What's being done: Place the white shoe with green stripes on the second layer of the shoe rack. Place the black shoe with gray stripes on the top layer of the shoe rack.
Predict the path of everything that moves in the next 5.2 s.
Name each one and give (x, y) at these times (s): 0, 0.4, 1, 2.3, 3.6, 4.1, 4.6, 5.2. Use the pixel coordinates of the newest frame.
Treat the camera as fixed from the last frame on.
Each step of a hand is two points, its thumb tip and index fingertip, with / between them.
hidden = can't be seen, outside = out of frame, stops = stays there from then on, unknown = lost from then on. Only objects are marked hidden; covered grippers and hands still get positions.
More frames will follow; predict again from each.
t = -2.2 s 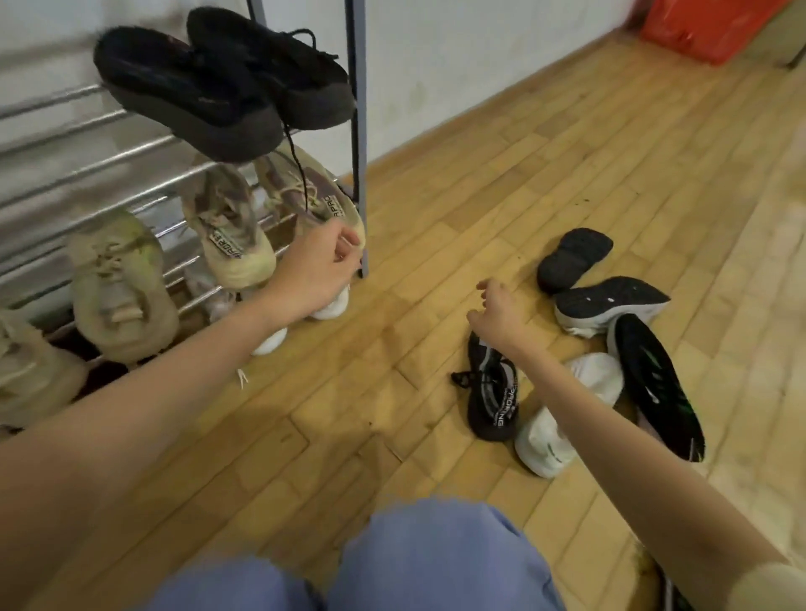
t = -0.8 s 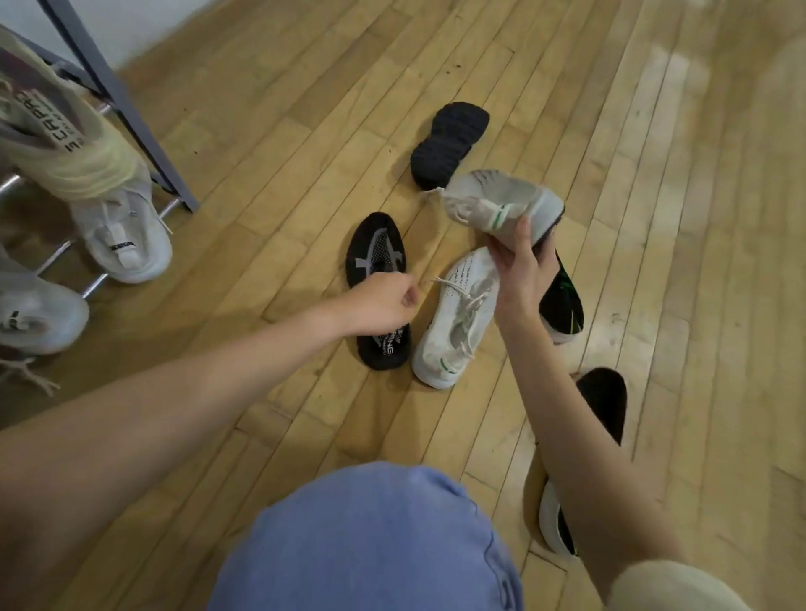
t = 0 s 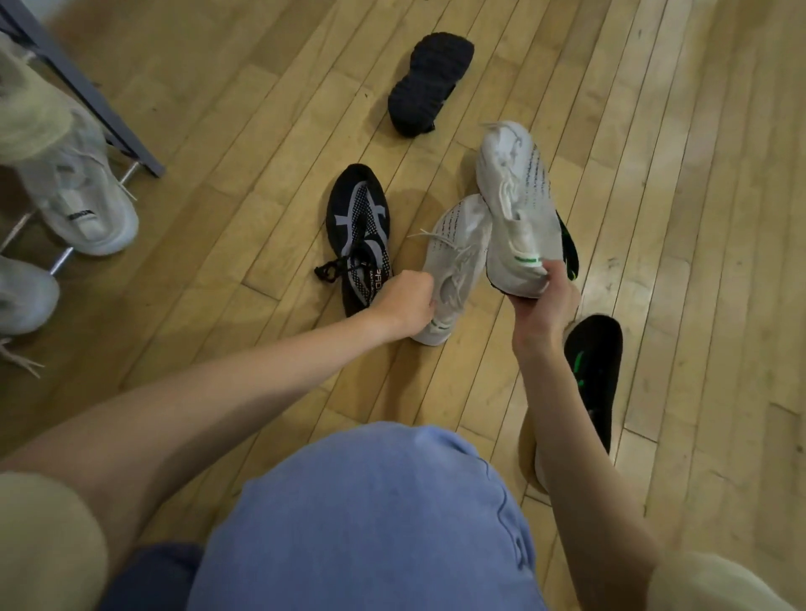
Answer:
white shoe with green stripes: (519, 212) (533, 249) (505, 218) outside hidden outside stops
white shoe with green stripes: (453, 265) (453, 267) (384, 226) outside hidden hidden hidden hidden
black shoe with gray stripes: (360, 237) (360, 237) (360, 237) (360, 237) (360, 237) (360, 237) (360, 237) (342, 292)
left hand: (428, 297)/(420, 302) (415, 291)/(420, 279) (373, 247)/(347, 227) outside unknown
right hand: (531, 266)/(528, 270) (544, 300)/(540, 297) (504, 281)/(501, 276) outside unknown

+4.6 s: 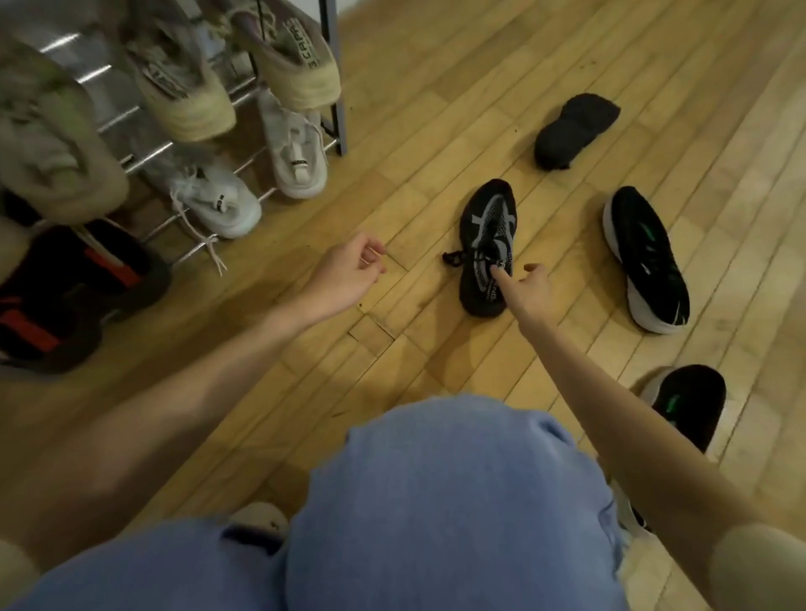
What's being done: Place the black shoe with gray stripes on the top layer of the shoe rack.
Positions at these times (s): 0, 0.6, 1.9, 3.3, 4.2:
black shoe with gray stripes: (487, 246) (473, 272) (416, 203) outside hidden
black shoe with gray stripes: (577, 130) (577, 130) (571, 123) outside outside
left hand: (376, 268)/(385, 257) (426, 293)/(418, 308) (397, 227)/(397, 232) outside unknown
right hand: (494, 264)/(527, 269) (489, 290)/(487, 287) (529, 152)/(572, 138) outside outside

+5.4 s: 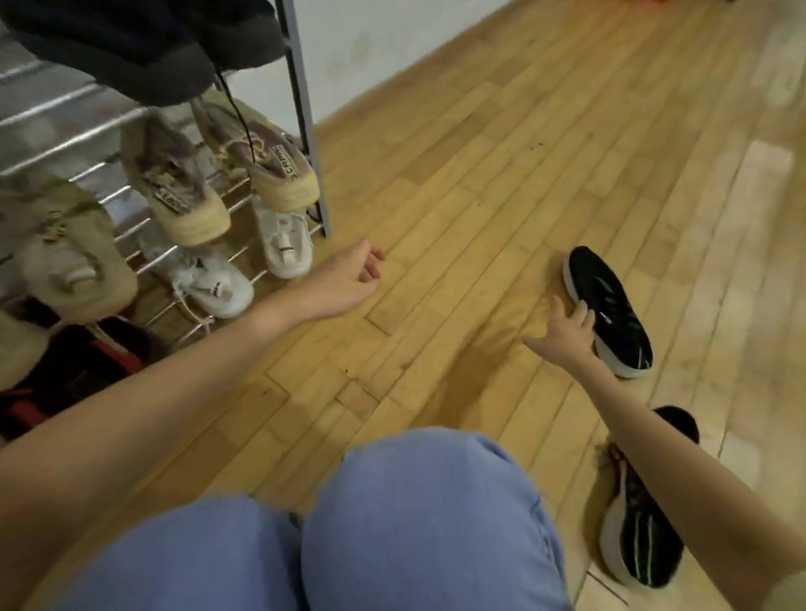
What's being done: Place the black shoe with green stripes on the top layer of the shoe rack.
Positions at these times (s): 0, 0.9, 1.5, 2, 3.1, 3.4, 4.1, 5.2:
black shoe with green stripes: (608, 311) (556, 301) (430, 310) (446, 328) (334, 363) (338, 394) (332, 355) outside
black shoe with green stripes: (649, 504) (649, 504) (649, 504) (656, 486) (384, 341) (298, 325) (250, 361) hidden
left hand: (379, 277)/(384, 258) (439, 321)/(438, 325) (424, 309)/(416, 305) (438, 335)/(433, 321) (307, 354)/(307, 358) (284, 413)/(276, 382) (224, 455)/(213, 414) outside
right hand: (522, 339)/(558, 300) (541, 311)/(540, 330) (448, 361)/(484, 327) (609, 440)/(678, 443) (371, 289)/(387, 300) (309, 278)/(332, 290) (329, 380)/(360, 333) outside

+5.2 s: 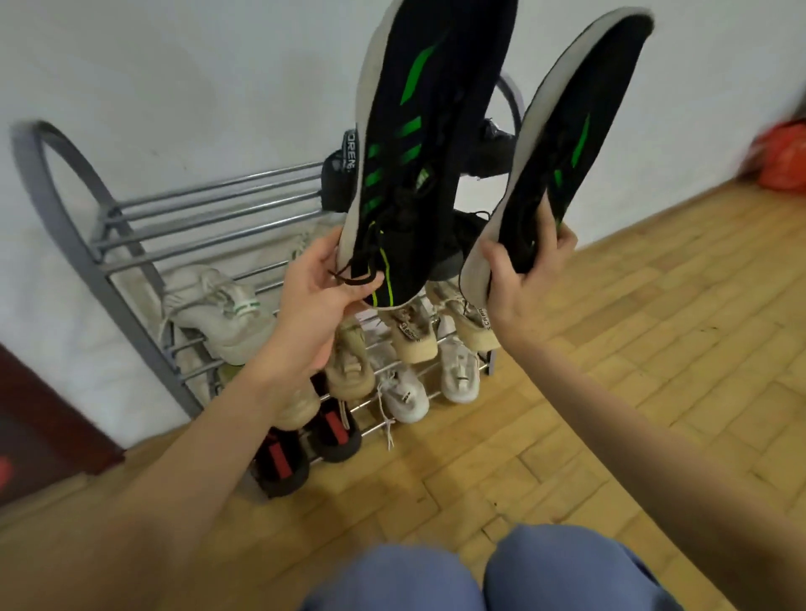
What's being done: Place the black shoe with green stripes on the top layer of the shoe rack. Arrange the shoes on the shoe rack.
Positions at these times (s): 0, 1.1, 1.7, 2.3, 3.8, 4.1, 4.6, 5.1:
black shoe with gray stripes: (340, 174) (340, 174) (340, 174) (340, 174) (393, 158) (421, 140) (429, 149) (421, 147)
black shoe with gray stripes: (492, 149) (492, 149) (492, 149) (492, 149) (460, 142) (479, 144) (478, 141) (484, 138)
black shoe with green stripes: (560, 151) (236, 136) (225, 181) (235, 186) stops
black shoe with green stripes: (422, 139) (147, 197) (145, 204) (151, 209) stops
left hand: (380, 282)/(368, 228) (135, 190)/(155, 199) (168, 223)/(154, 213) (180, 251)/(118, 221) (426, 169)/(390, 135) (478, 134)/(433, 114) (446, 142)/(434, 127) (458, 267)/(426, 224)
right hand: (482, 237)/(531, 193) (219, 138)/(252, 114) (214, 176)/(231, 183) (241, 166)/(246, 140) (495, 155)/(488, 122) (497, 152)/(490, 124) (498, 159)/(499, 118) (486, 263)/(477, 232)

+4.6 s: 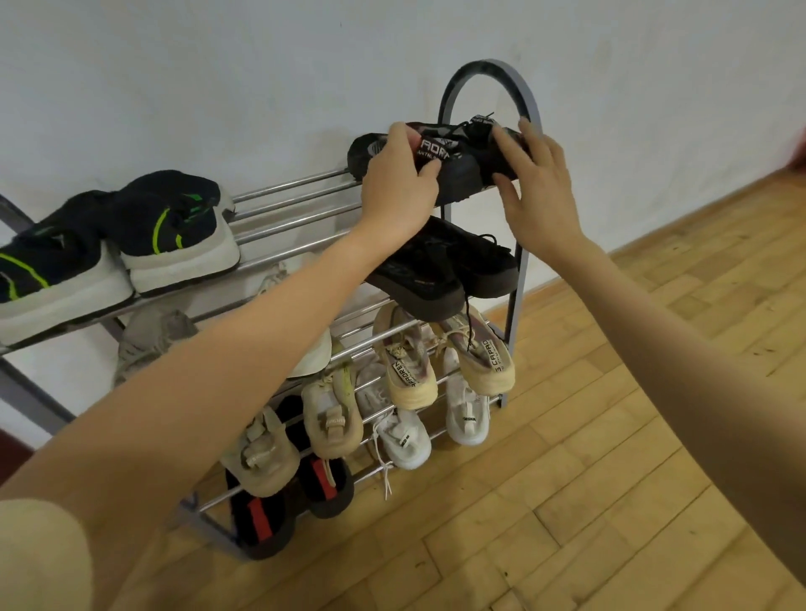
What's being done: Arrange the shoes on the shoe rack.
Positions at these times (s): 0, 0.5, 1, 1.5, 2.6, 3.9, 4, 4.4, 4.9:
white shoe with green stripes: (312, 349) (312, 349) (312, 349) (312, 349) (291, 314) (230, 332) stops
white shoe with green stripes: (154, 340) (154, 340) (154, 340) (154, 340) (150, 363) (158, 363) stops
beige sneaker with heel loop: (261, 454) (261, 454) (261, 454) (261, 454) (261, 454) (261, 454) (261, 454) (238, 436) (219, 448)
beige sneaker with heel loop: (331, 409) (331, 409) (331, 409) (331, 409) (331, 409) (331, 409) (331, 409) (322, 395) (307, 408)
left hand: (433, 160)/(419, 141) (455, 309)/(417, 254) (452, 301)/(440, 273) (390, 325)/(393, 292) (181, 413)/(159, 390) (189, 491)/(173, 463) (211, 496)/(200, 466) (290, 484)/(267, 441) (228, 525)/(222, 485)
right hand: (503, 176)/(503, 125) (492, 298)/(481, 260) (496, 281)/(488, 255) (468, 313)/(465, 284) (262, 366)/(282, 350) (304, 417)/(301, 391) (309, 440)/(307, 413) (327, 457)/(324, 401) (310, 455)/(309, 419)

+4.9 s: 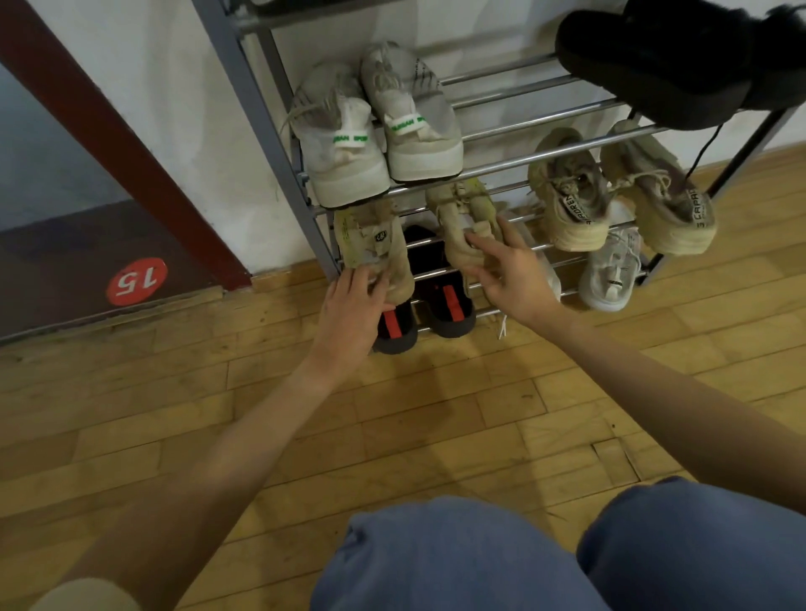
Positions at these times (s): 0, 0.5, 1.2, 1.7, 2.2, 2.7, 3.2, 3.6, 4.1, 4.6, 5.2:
beige sneaker with heel loop: (466, 224) (429, 232) stops
white sneaker with black label: (542, 267) (542, 267) (542, 267) (542, 267) (542, 267) (542, 267) (535, 272) (535, 272) (551, 268) (579, 265) (591, 271)
white sneaker with black label: (611, 265) (611, 265) (611, 265) (611, 265) (611, 265) (611, 265) (618, 263) (614, 254) (622, 252) (623, 255) (640, 260)
left hand: (380, 313)/(377, 278) (387, 295)/(379, 263) (404, 348)/(387, 313) (396, 344)/(387, 313) (417, 358)/(415, 332) (539, 329)/(521, 280) (546, 314)/(527, 276) (552, 315)/(529, 278) (571, 305)/(549, 282) (597, 296)/(571, 278) (600, 305)/(589, 292)
right hand: (467, 269)/(468, 235) (435, 281)/(431, 245) (438, 341)/(460, 290) (433, 332)/(450, 303) (493, 328)/(492, 309) (588, 317)/(639, 295) (601, 297)/(615, 275) (603, 279)/(615, 261) (633, 283)/(643, 260) (645, 281)/(646, 266) (675, 283)/(715, 258)

